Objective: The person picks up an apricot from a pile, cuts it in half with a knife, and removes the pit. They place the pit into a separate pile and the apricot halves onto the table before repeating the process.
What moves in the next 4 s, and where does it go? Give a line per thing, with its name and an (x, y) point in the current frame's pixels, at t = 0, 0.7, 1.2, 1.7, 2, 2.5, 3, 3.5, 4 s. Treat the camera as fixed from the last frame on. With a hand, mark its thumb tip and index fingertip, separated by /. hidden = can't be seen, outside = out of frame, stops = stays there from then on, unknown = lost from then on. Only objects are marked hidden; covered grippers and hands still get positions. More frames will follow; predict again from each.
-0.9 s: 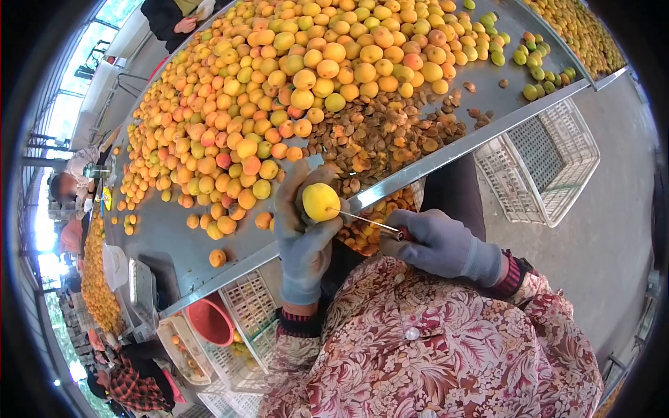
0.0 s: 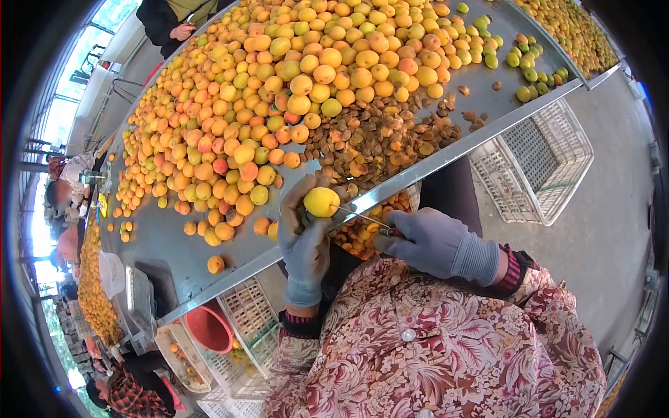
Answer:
yellow apricot: (321, 202) (318, 199) (325, 188) (331, 179) (326, 172) (328, 169) (343, 169) (353, 172) (364, 163)
small knife with red handle: (376, 223) (362, 223) (365, 208) (365, 199) (357, 187) (361, 188) (367, 188) (374, 191) (372, 182)
left hand: (325, 215)/(311, 178) (317, 213)/(309, 177) (320, 200)/(319, 170) (324, 190)/(345, 175) (314, 177)/(340, 163) (325, 177)/(347, 162) (342, 174)/(345, 156) (345, 174)/(357, 164) (378, 192)/(374, 160)
right hand: (386, 246)/(397, 232) (371, 245)/(385, 230) (371, 234)/(387, 227) (365, 222)/(379, 219) (359, 216)/(366, 214) (361, 210)/(373, 207) (366, 209)/(384, 208) (368, 207)/(386, 210) (371, 196)/(372, 195)

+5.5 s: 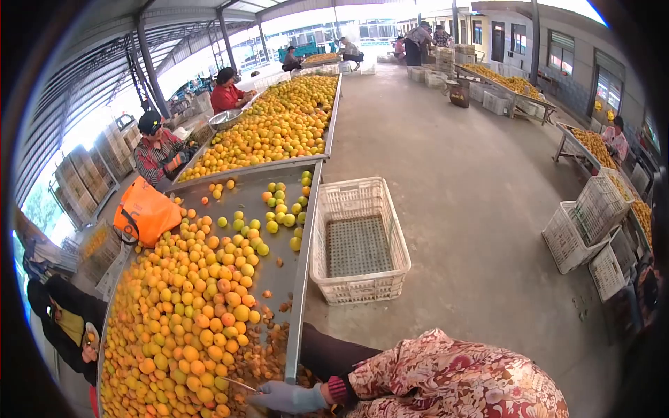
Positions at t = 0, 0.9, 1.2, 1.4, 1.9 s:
small knife with red handle: (248, 388) (239, 406) (237, 382) (254, 402) (257, 384)
apricot half without pit: hidden hidden (261, 404) outside hidden
left hand: (268, 396)/(255, 391) (276, 404)/(263, 399) outside outside outside
right hand: (249, 397)/(264, 404) (234, 408)/(244, 401) (252, 402)/(255, 408) (263, 417)/outside (266, 404)/(269, 405)

